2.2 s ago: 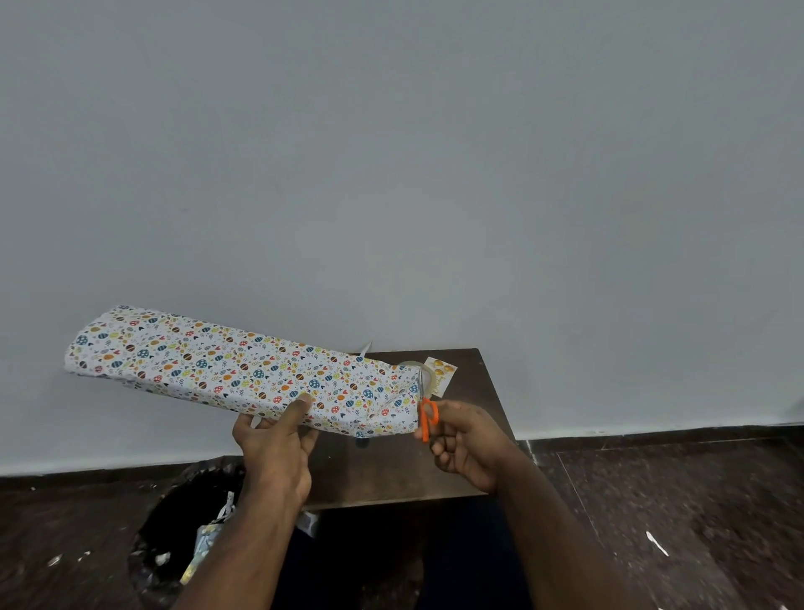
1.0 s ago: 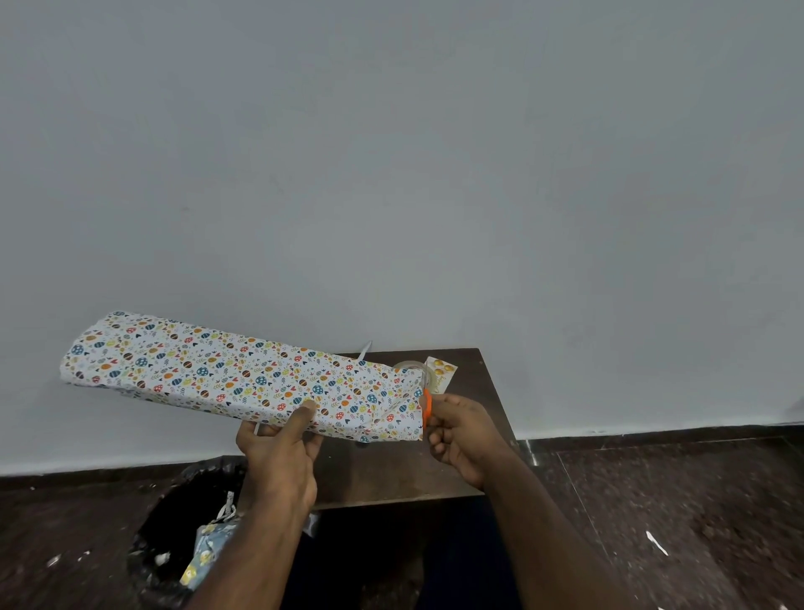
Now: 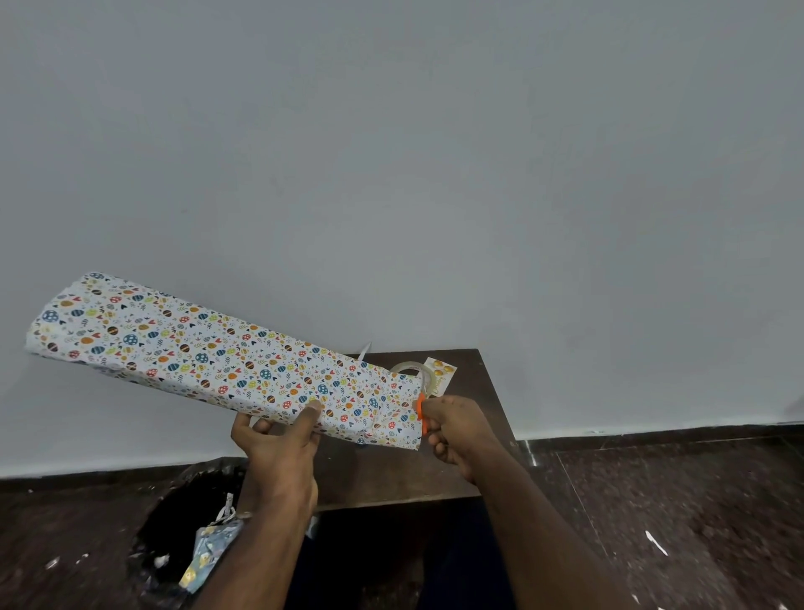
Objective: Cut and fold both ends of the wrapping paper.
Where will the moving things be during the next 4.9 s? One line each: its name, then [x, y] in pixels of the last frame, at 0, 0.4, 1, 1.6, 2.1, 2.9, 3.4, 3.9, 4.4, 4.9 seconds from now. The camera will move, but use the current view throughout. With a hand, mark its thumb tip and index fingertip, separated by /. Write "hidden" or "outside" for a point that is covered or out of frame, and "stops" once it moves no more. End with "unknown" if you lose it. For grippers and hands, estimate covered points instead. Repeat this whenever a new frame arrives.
package in patterned wrapping paper: [230, 363] [231, 356] [222, 364] [272, 371] [331, 368] [357, 323] [340, 302] [336, 297] [326, 294] [326, 297]
orange-handled scissors: [422, 401] [423, 402] [430, 422] [442, 436] stops
left hand: [317, 402]/[260, 402] [318, 401]/[259, 397] [305, 397]/[249, 399] [299, 391]/[275, 386] [292, 357]/[267, 342] [324, 348]/[310, 282] [330, 297]/[309, 255] [321, 290]/[298, 242] stops
right hand: [418, 401]/[416, 417] [420, 402]/[414, 414] [430, 436]/[434, 432] [451, 439]/[454, 441] [399, 389]/[406, 345] [369, 344]/[383, 299] [391, 251]/[403, 219] [355, 210]/[359, 145] [343, 213]/[320, 194] [326, 192]/[300, 188]

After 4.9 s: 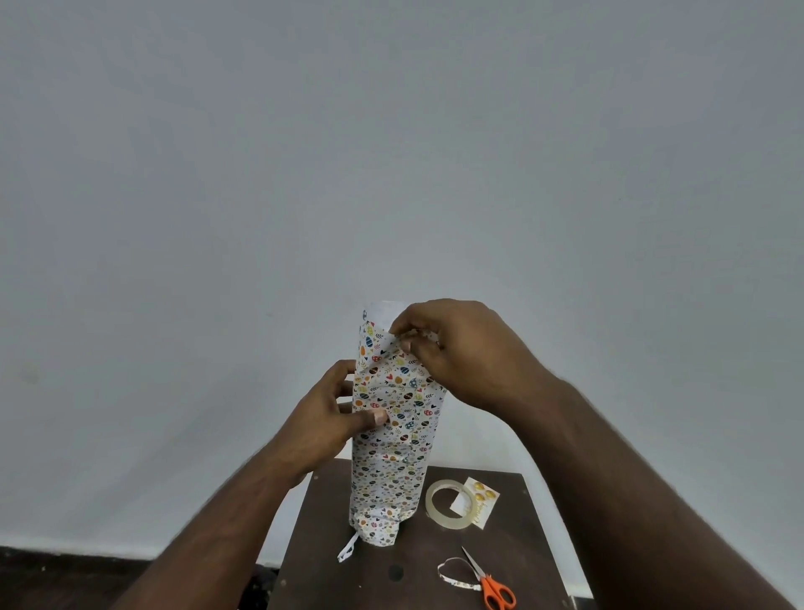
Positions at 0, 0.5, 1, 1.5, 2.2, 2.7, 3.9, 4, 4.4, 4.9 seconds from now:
left hand: [386, 411]/[374, 366] [380, 386]/[365, 349] [377, 384]/[367, 350] [370, 388]/[360, 347] [370, 379]/[356, 339] [378, 386]/[369, 336] [380, 381]/[371, 349] stops
right hand: [410, 334]/[388, 328] [455, 341]/[447, 325] [444, 341]/[429, 341] [428, 356]/[423, 344] [441, 353]/[433, 335] [433, 357]/[427, 347] [462, 329]/[429, 311] [468, 332]/[433, 312] [472, 340]/[446, 337] [459, 346]/[436, 346]

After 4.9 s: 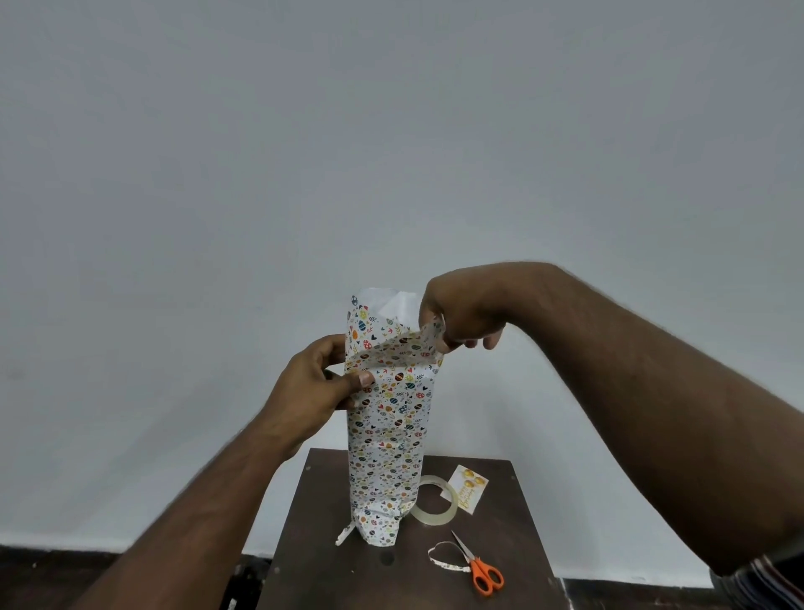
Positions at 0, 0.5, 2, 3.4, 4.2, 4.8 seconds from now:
left hand: [369, 371]/[363, 340] [374, 375]/[366, 339] [375, 382]/[365, 348] [370, 391]/[344, 348] [368, 386]/[348, 343] [347, 354]/[349, 342]
right hand: [446, 335]/[424, 335] [405, 293]/[392, 270] [367, 304]/[350, 312] [438, 338]/[432, 314] [418, 341]/[428, 333] [414, 339]/[427, 328]

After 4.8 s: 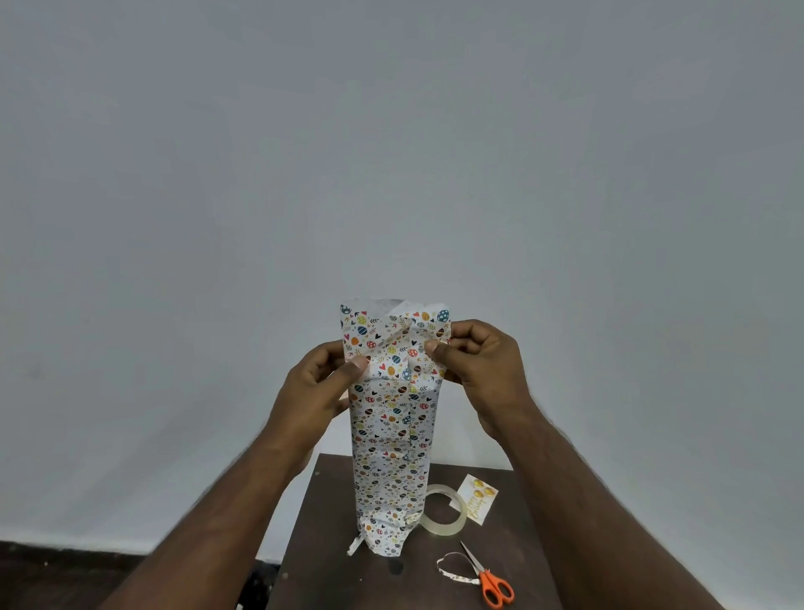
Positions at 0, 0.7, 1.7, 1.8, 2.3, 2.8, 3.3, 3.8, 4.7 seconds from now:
left hand: [360, 359]/[362, 347] [378, 353]/[366, 337] [378, 335]/[366, 320] [376, 329]/[367, 319] [375, 326]/[370, 324] [385, 322]/[378, 312] [378, 314]/[372, 310] [383, 318]/[378, 309] [393, 423]/[368, 369]
right hand: [427, 345]/[440, 335] [405, 363]/[410, 342] [421, 345]/[416, 332] [421, 347]/[420, 329] [422, 347]/[410, 338] [415, 320]/[414, 317] [424, 340]/[411, 325] [402, 359]/[410, 331] [434, 343]/[443, 321]

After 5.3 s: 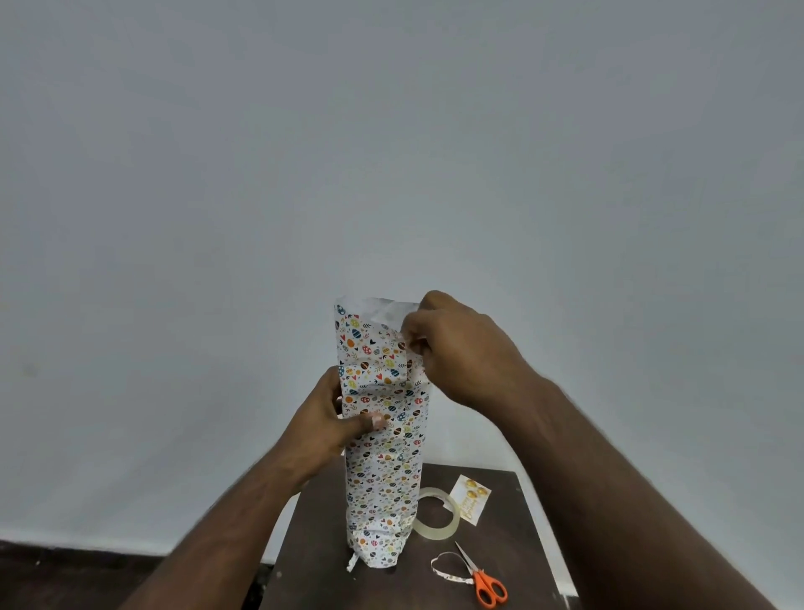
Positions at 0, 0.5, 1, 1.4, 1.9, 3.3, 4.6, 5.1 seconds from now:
left hand: [389, 419]/[366, 369] [391, 423]/[374, 374] [393, 427]/[378, 375] [393, 426]/[376, 374] [393, 403]/[345, 354] [352, 357]/[355, 371] [354, 357]/[367, 346] [370, 375]/[366, 352]
right hand: [424, 341]/[399, 341] [442, 364]/[429, 355] [437, 365]/[432, 367] [428, 335]/[398, 318] [415, 344]/[387, 324] [423, 347]/[411, 342] [417, 365]/[415, 354] [408, 365]/[405, 356]

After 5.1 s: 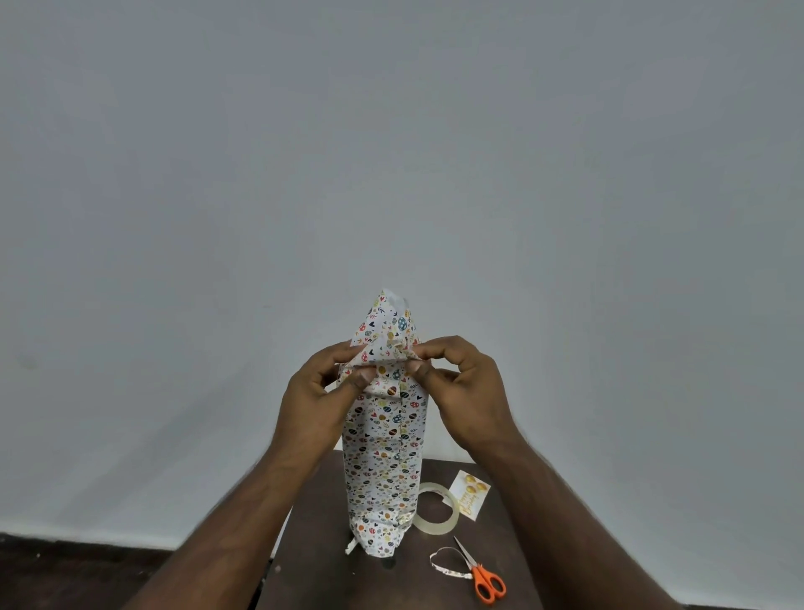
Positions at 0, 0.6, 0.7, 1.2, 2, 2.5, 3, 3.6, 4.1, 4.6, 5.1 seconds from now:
left hand: [369, 370]/[366, 347] [364, 372]/[368, 347] [362, 368]/[369, 348] [357, 368]/[364, 350] [358, 369]/[365, 349] [367, 359]/[371, 345] [391, 317]/[394, 295] [420, 313]/[428, 306] [402, 311]/[420, 296] [389, 301]/[405, 294] [370, 383]/[364, 358]
right hand: [408, 360]/[405, 350] [413, 357]/[411, 349] [411, 358]/[410, 350] [410, 364]/[418, 348] [414, 334]/[407, 335] [411, 343]/[408, 332] [415, 344]/[411, 333] [412, 351]/[405, 340] [414, 349]/[409, 343] stops

